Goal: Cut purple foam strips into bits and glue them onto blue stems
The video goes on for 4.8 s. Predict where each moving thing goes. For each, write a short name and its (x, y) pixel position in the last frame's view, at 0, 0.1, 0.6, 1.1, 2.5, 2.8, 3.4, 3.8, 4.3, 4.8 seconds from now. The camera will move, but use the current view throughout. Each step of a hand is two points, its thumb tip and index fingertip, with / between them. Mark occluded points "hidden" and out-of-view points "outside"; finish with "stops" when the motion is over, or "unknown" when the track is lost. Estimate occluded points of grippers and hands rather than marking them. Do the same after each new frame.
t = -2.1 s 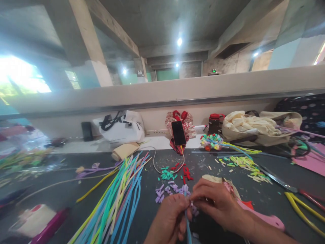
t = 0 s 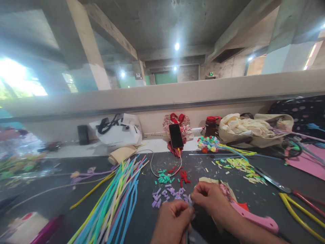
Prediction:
blue stem with purple tip: (189, 228) (189, 229) (187, 225) (183, 221) (182, 220) (183, 223) (182, 221) (180, 225) (179, 220) (179, 223)
left hand: (195, 207)/(193, 221) (195, 207)/(194, 221) (195, 205)/(191, 218) (187, 202)/(192, 211) (189, 201)/(191, 212) (192, 205)/(192, 217) (190, 197)/(194, 222) (188, 209)/(191, 224) (186, 201)/(192, 216) (186, 200)/(185, 229)
right hand: (194, 196)/(197, 202) (194, 196)/(197, 202) (193, 187)/(202, 199) (190, 201)/(187, 196) (194, 195)/(190, 196) (193, 200)/(190, 202) (194, 206)/(192, 210) (190, 207)/(190, 212) (191, 194)/(189, 208) (188, 211)/(188, 205)

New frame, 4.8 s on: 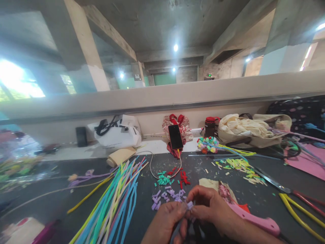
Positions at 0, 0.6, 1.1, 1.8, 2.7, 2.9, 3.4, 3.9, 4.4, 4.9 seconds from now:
blue stem with purple tip: (180, 226) (182, 228) (183, 229) (178, 223) (172, 227) (165, 226) (160, 231) (158, 231) (146, 222) (159, 217)
left hand: (186, 202)/(186, 232) (194, 211)/(188, 202) (191, 210)/(189, 208) (187, 203)/(185, 211) (184, 199)/(182, 211) (176, 192)/(176, 208) (172, 191)/(173, 204) (171, 192)/(171, 202) (153, 182)/(155, 192) (174, 194)/(171, 201)
right hand: (189, 213)/(188, 207) (192, 207)/(191, 207) (190, 208)/(189, 207) (189, 208)/(185, 198) (192, 198)/(189, 194) (196, 190)/(198, 198) (204, 217)/(208, 225) (182, 231)/(173, 223) (188, 193)/(188, 199) (185, 182)/(183, 195)

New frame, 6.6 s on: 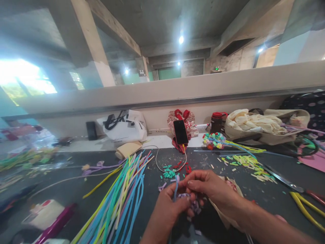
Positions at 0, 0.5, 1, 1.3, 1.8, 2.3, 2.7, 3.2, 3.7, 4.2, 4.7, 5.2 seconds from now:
blue stem with purple tip: (173, 207) (161, 203) (167, 207) (167, 209) (163, 209) (162, 210) (169, 208) (161, 208) (142, 206) (159, 208) (165, 206) (166, 207)
left hand: (195, 195)/(193, 188) (177, 186)/(177, 190) (181, 186)/(182, 178) (182, 187)/(185, 183) (177, 182)/(177, 183) (170, 182)/(167, 193) (179, 186)/(175, 196) (169, 180)/(168, 191) (137, 173)/(135, 180) (168, 181)/(166, 193) (183, 186)/(180, 187) (186, 194)/(183, 182)
right hand: (187, 183)/(185, 186) (206, 155)/(204, 154) (194, 171)/(191, 172) (194, 174)/(190, 175) (191, 179)/(190, 182) (198, 166)/(199, 166) (183, 197)/(183, 202) (193, 191)/(191, 195) (203, 177)/(201, 181) (196, 179)/(195, 184) (194, 167)/(181, 182) (187, 184)/(178, 202)

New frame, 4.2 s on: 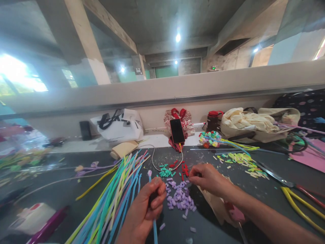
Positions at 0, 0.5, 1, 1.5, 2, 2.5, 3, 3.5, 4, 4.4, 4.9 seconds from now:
blue stem with purple tip: (153, 208) (160, 206) (161, 206) (157, 207) (161, 208) (164, 208) (164, 208) (164, 208) (168, 209) (166, 208) (169, 210)
left hand: (162, 180)/(160, 192) (178, 184)/(175, 186) (181, 193)/(178, 181) (176, 189)/(177, 189) (174, 187)/(174, 189) (176, 185)/(177, 189) (182, 189)/(180, 201) (182, 193)/(179, 201) (188, 198)/(182, 203) (187, 195)/(183, 200) (175, 188)/(180, 202)
right hand: (191, 178)/(191, 183) (189, 165)/(177, 181) (182, 183)/(172, 201) (185, 174)/(179, 188) (182, 188)/(183, 189) (181, 191)/(180, 194) (182, 191)/(180, 193) (183, 194)/(182, 196) (187, 200)/(187, 201) (185, 191)/(186, 196) (186, 184)/(190, 188)

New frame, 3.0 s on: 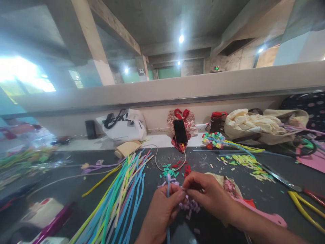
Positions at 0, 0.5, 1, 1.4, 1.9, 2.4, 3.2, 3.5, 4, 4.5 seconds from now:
blue stem with purple tip: (169, 207) (169, 208) (172, 209) (170, 208) (173, 210) (172, 213) (178, 228) (177, 224) (180, 223) (206, 211)
pink hot glue gun: (242, 203) (242, 203) (242, 203) (242, 203) (242, 203) (242, 203) (242, 203) (242, 203) (244, 209) (268, 209)
left hand: (186, 189)/(184, 201) (186, 193)/(183, 201) (193, 199)/(186, 203) (191, 196)/(187, 201) (179, 188)/(184, 202) (183, 186)/(187, 195) (194, 202)/(190, 202) (193, 197)/(188, 199) (197, 197)/(192, 200) (224, 196)/(221, 196)
right hand: (186, 191)/(184, 193) (187, 195)/(186, 196) (192, 200)/(191, 202) (189, 191)/(190, 196) (190, 184)/(194, 189) (191, 190)/(192, 191) (237, 213)/(239, 222) (263, 220)/(259, 220) (260, 218)/(246, 205) (281, 220)/(260, 204)

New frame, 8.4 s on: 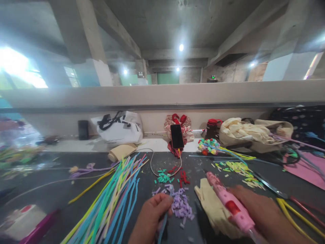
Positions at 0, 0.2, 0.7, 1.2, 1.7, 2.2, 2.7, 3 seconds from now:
blue stem with purple tip: (165, 218) (167, 221) (166, 232) (170, 234) (173, 228) (181, 225) stops
pink hot glue gun: (235, 208) (234, 217) (226, 215) (230, 210) stops
left hand: (174, 197)/(170, 208) (176, 198)/(172, 210) (177, 200)/(174, 213) (182, 205)/(178, 216) (183, 206)/(180, 216) (186, 207)/(183, 220) (188, 209)/(184, 220) (186, 208)/(184, 226)
right hand: (233, 221)/(226, 203) (247, 227)/(231, 210) (234, 224)/(227, 225) (206, 230)/(201, 234) (197, 207)/(193, 213) (192, 214)/(188, 215) (189, 219)/(189, 209) (187, 213)/(188, 208)

